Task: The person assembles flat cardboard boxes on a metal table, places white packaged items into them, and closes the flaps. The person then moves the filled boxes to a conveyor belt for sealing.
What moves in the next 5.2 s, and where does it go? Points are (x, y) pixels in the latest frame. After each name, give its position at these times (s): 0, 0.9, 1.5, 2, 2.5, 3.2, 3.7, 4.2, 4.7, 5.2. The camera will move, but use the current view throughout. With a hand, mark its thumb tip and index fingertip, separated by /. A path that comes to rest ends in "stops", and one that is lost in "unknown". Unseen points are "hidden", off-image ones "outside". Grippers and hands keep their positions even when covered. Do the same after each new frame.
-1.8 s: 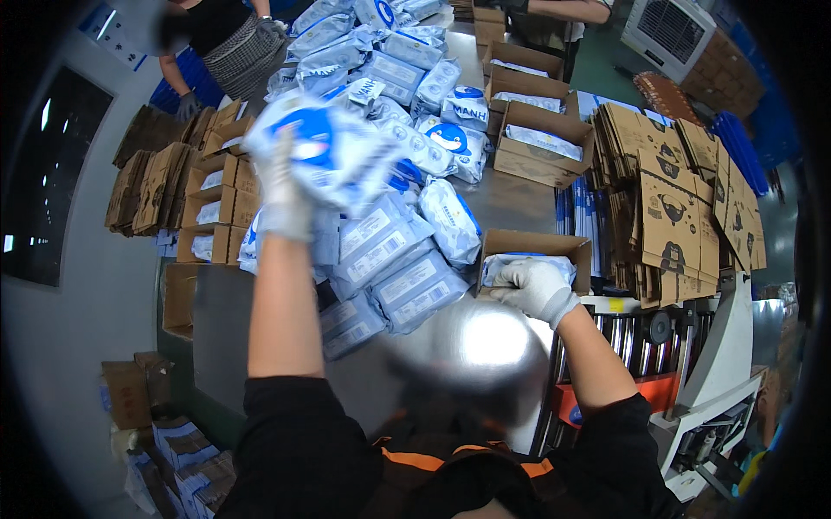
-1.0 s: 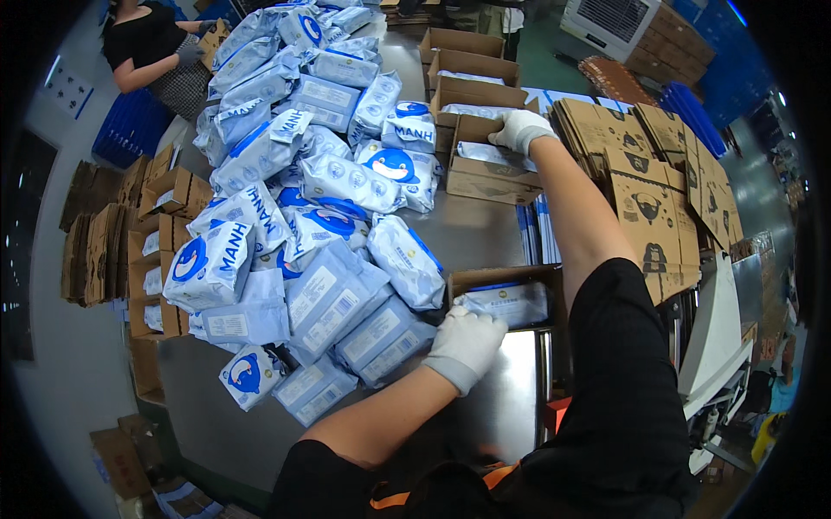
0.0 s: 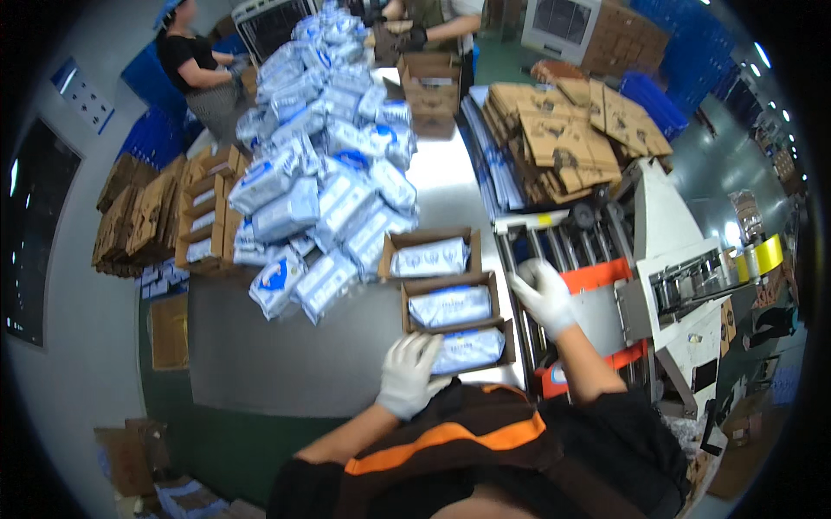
small brown cardboard box: (465, 350) (517, 347) (551, 334) hidden hidden hidden hidden hidden hidden hidden
small brown cardboard box: (449, 305) (449, 305) (446, 315) (454, 315) (520, 343) hidden hidden hidden hidden hidden
small brown cardboard box: (430, 257) (430, 257) (430, 257) (430, 257) (430, 257) (436, 250) (441, 278) (523, 345) hidden hidden
left hand: (449, 377)/(439, 338) (501, 347)/(479, 339) (434, 341)/(426, 321) (435, 315)/(419, 300) (495, 347)/(485, 346) (419, 274)/(416, 271) (420, 284)/(414, 254) (510, 350)/(500, 323) (342, 378)/(340, 369) (224, 360)/(211, 354)
right hand: (512, 281)/(522, 279) (518, 368)/(527, 342) (459, 335)/(473, 335) (459, 346)/(475, 313) (528, 360)/(542, 334) (452, 267)/(459, 267) (422, 273)/(445, 244) (523, 339)/(533, 314) (372, 365)/(370, 364) (207, 178)/(201, 161)

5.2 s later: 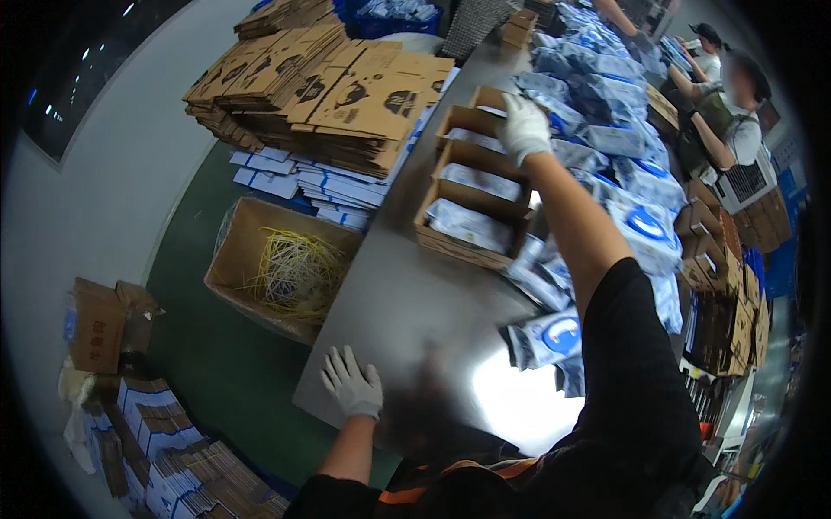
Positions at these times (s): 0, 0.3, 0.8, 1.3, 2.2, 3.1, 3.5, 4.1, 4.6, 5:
small brown cardboard box: (501, 106) (515, 120) (413, 334) (566, 430) (613, 382) (619, 385) (617, 426) hidden hidden hidden
small brown cardboard box: (478, 136) (487, 149) (361, 367) (557, 430) (609, 442) (609, 442) (609, 442) (607, 449) (605, 439) (634, 452)
small brown cardboard box: (482, 178) (481, 187) (330, 404) (505, 433) (604, 450) stops
small brown cardboard box: (470, 227) (473, 232) (299, 436) (480, 450) (573, 437) stops
left hand: (369, 366)/(346, 347) (385, 371)/(351, 351) (271, 416)/(288, 402) (463, 393)/(466, 385) (611, 460)/(612, 456) (643, 408)/(647, 397) (630, 455)/(624, 440) (612, 443)/(633, 420) (604, 460)/(601, 446) (615, 462)/(623, 442)
right hand: (501, 123)/(506, 95) (480, 128)/(501, 133) (388, 390)/(390, 374) (570, 455)/(569, 448) (656, 437)/(657, 430) (674, 421)/(690, 407) (641, 466)/(655, 451) (647, 480)/(642, 473) (658, 470)/(654, 459) (650, 457)/(648, 456)

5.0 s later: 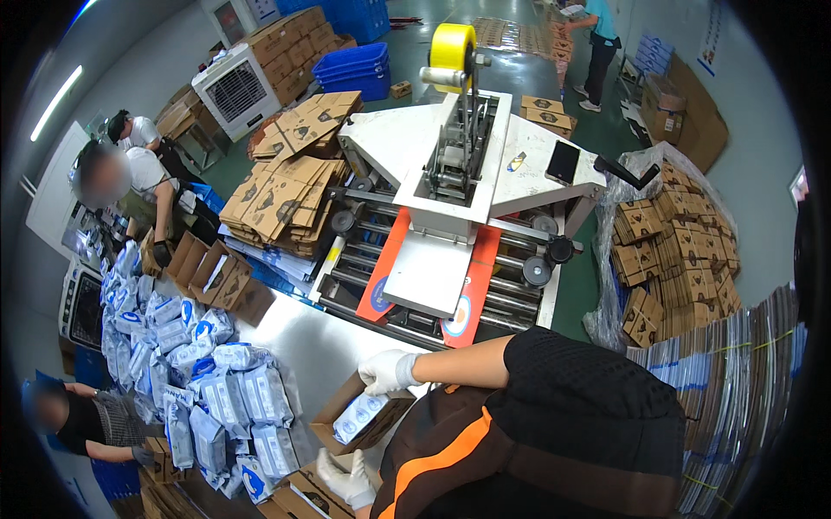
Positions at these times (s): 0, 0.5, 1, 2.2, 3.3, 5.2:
small brown cardboard box: (361, 413) (358, 399) (401, 355) hidden hidden hidden
small brown cardboard box: (318, 493) (318, 493) (318, 493) (354, 442) (413, 323) hidden
small brown cardboard box: (288, 506) (288, 506) (288, 506) (288, 506) (291, 515) (384, 323)
left hand: (355, 451)/(328, 449) (367, 415)/(355, 422) (394, 378)/(388, 383) (365, 451)/(366, 455) (298, 506)/(275, 511) (342, 398)/(325, 395)
right hand: (370, 391)/(375, 384) (338, 392)/(330, 378) (408, 360)/(385, 346) (360, 437)/(363, 436) (425, 412)/(414, 395) (312, 303)/(297, 288)

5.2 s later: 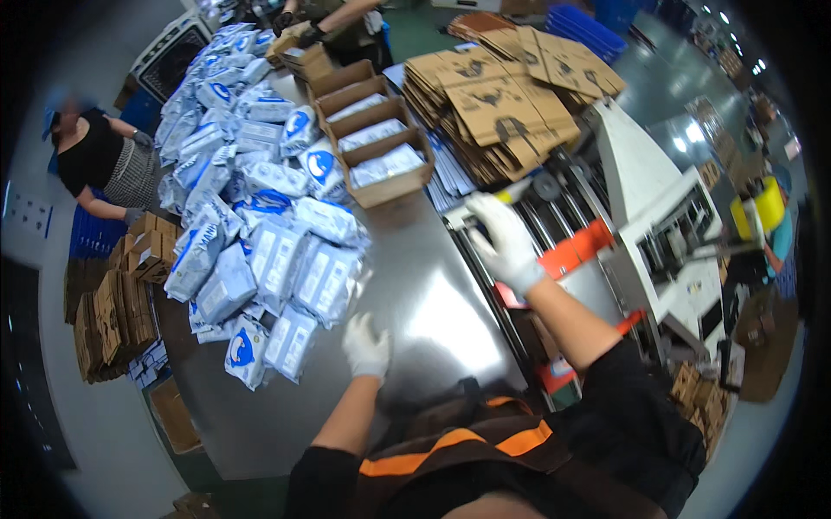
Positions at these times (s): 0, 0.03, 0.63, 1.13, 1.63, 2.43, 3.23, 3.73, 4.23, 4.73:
small brown cardboard box: (388, 169) (388, 169) (380, 182) (434, 395) (410, 412) (444, 401) (538, 334) hidden hidden hidden
small brown cardboard box: (373, 132) (373, 132) (359, 152) (407, 353) (391, 373) (391, 373) (403, 379) (436, 365) (503, 354) (540, 335)
small brown cardboard box: (357, 105) (357, 105) (354, 118) (387, 311) (366, 328) stops
left hand: (400, 340)/(383, 323) (377, 341)/(359, 325) (360, 357)/(342, 346) (360, 348)/(348, 336) (395, 435)/(367, 409) (424, 403)/(403, 391) (397, 416)/(360, 391) (425, 367)/(408, 358) (477, 360)/(459, 360) (370, 366)/(365, 354)
right hand: (470, 248)/(468, 221) (451, 215)/(448, 183) (367, 162)/(370, 134) (414, 372)/(397, 328) (447, 393)/(453, 368) (456, 418)/(456, 388) (451, 365)/(459, 361) (436, 342)/(441, 340) (492, 366)/(492, 343) (478, 359)/(479, 342)

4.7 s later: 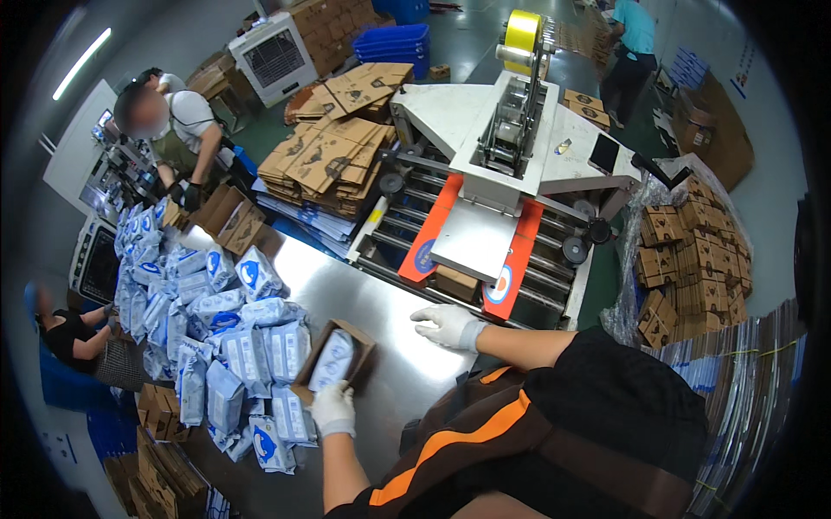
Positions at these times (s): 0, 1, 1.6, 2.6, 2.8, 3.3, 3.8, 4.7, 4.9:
small brown cardboard box: (334, 363) (414, 353) hidden hidden hidden hidden hidden hidden hidden
small brown cardboard box: (164, 422) (164, 422) (164, 422) (164, 422) (164, 422) (186, 409) (211, 449) outside (293, 516)
small brown cardboard box: (157, 400) (157, 400) (157, 400) (157, 400) (157, 400) (168, 397) (193, 447) (326, 513) (327, 506)
small brown cardboard box: hidden hidden (144, 384) (144, 384) (144, 384) (149, 383) (175, 430) (330, 496) (355, 480)
left hand: (352, 389)/(343, 381) (404, 368)/(382, 372) (380, 341)/(367, 338) (312, 442)/(310, 431) (277, 510)/(267, 514) outside outside outside/(294, 513) outside/(282, 513)
right hand: (416, 330)/(415, 319) (434, 374)/(413, 349) (380, 297)/(369, 283) (338, 457)/(341, 446) (220, 468)/(215, 464) (164, 409)/(137, 391) (198, 453)/(185, 441) (335, 493)/(297, 485) (320, 458)/(303, 446)

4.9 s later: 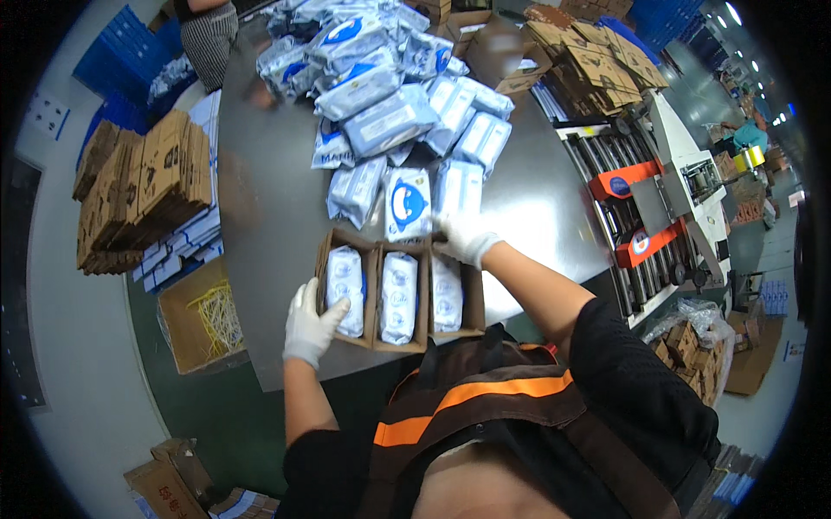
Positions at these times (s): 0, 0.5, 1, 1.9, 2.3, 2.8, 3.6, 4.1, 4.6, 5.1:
small brown cardboard box: (345, 288) (397, 283) (397, 283) (397, 283) (397, 283) (397, 283) (397, 283) (412, 289) (398, 285) (423, 268)
small brown cardboard box: (400, 297) (400, 297) (400, 297) (401, 299) (528, 260) (513, 269) (621, 218) hidden hidden hidden
small brown cardboard box: (454, 291) (562, 239) (574, 231) (628, 215) hidden hidden hidden hidden hidden hidden
left hand: (342, 302)/(315, 279) (553, 269)/(525, 248) (546, 241)/(528, 239) (424, 313)/(403, 308) (536, 292)/(518, 280) (507, 289)/(491, 286) (609, 238)/(597, 233) (362, 297)/(362, 313) (386, 328)/(347, 316) (407, 282)/(378, 274)
right hand: (440, 244)/(432, 219) (576, 209)/(578, 207) (578, 222)/(576, 200) (592, 241)/(584, 245) (535, 241)/(543, 240) (513, 264)/(500, 242) (617, 217)/(615, 207) (456, 303)/(450, 301) (433, 310)/(432, 298) (411, 269)/(408, 259)

